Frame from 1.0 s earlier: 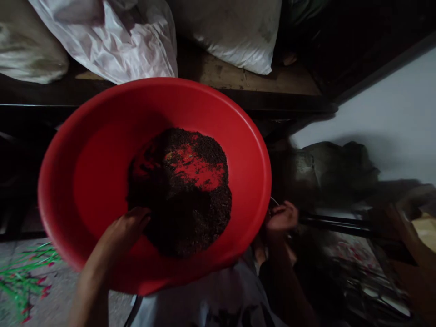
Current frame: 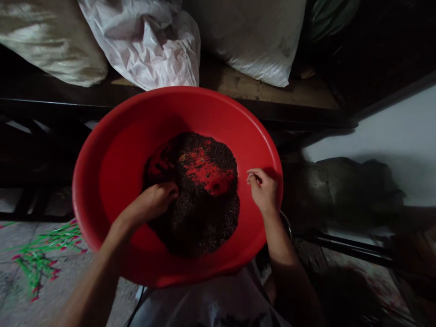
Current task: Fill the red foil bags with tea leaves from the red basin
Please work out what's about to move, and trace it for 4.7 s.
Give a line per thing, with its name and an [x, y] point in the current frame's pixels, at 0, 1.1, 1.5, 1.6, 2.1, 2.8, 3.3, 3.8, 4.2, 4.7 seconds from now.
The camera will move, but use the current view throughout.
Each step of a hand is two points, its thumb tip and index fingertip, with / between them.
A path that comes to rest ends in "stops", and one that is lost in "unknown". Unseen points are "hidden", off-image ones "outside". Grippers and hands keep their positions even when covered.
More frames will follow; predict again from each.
left hand: [173, 193]/[173, 198] [151, 202]/[150, 208] unknown
right hand: [251, 175]/[246, 173] [239, 183]/[234, 182] [189, 218]/[190, 189] [155, 242]/[163, 200] [168, 213]/[179, 184] [168, 220]/[174, 209] [164, 224]/[167, 213] [270, 192]/[263, 189] [280, 199]/[272, 197] [281, 198]/[273, 196]

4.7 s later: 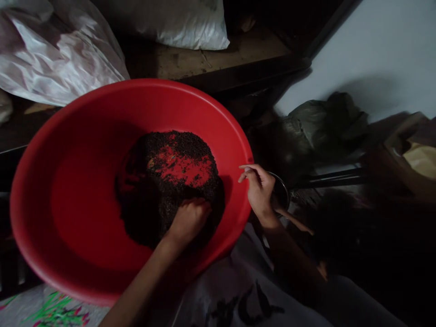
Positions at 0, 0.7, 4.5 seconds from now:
left hand: [206, 209]/[207, 213] [212, 202]/[216, 203] unknown

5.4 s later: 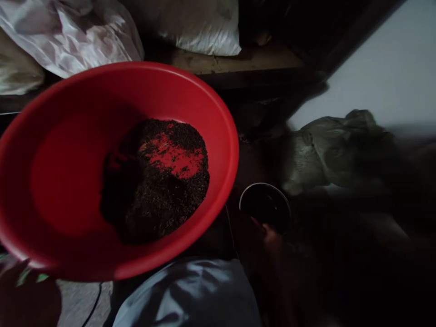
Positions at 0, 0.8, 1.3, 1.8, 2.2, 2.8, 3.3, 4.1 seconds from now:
red foil bag: hidden [202, 156] [52, 102] [84, 155] [63, 135] [93, 146] [93, 154] [105, 141]

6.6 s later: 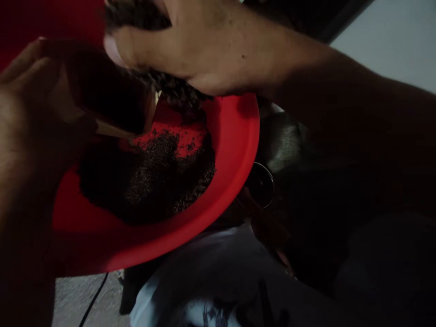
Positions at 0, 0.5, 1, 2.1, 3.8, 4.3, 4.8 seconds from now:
red foil bag: hidden [102, 104] [102, 109] [101, 113] [86, 126] [108, 130] [106, 109]

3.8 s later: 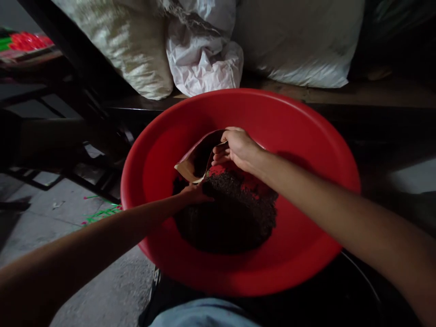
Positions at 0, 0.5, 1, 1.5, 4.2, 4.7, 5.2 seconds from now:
red foil bag: [201, 158] [207, 162] [212, 149] [214, 151] hidden hidden [214, 123]
right hand: [222, 142]/[216, 133] [221, 155]/[228, 142] [221, 166]/[220, 155] [232, 152]/[225, 153] [184, 175]/[181, 170] unknown

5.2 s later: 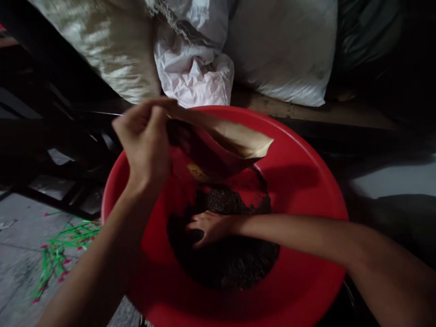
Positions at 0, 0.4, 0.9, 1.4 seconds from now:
red foil bag: [215, 148] [213, 157] [206, 163] [209, 154]
left hand: [157, 97]/[174, 89] [177, 139]/[189, 138] [186, 138]/[196, 139] [188, 127]/[185, 147]
right hand: [191, 253]/[184, 232] [197, 246]/[190, 231] [207, 135]/[197, 136] [223, 180]/[227, 179]

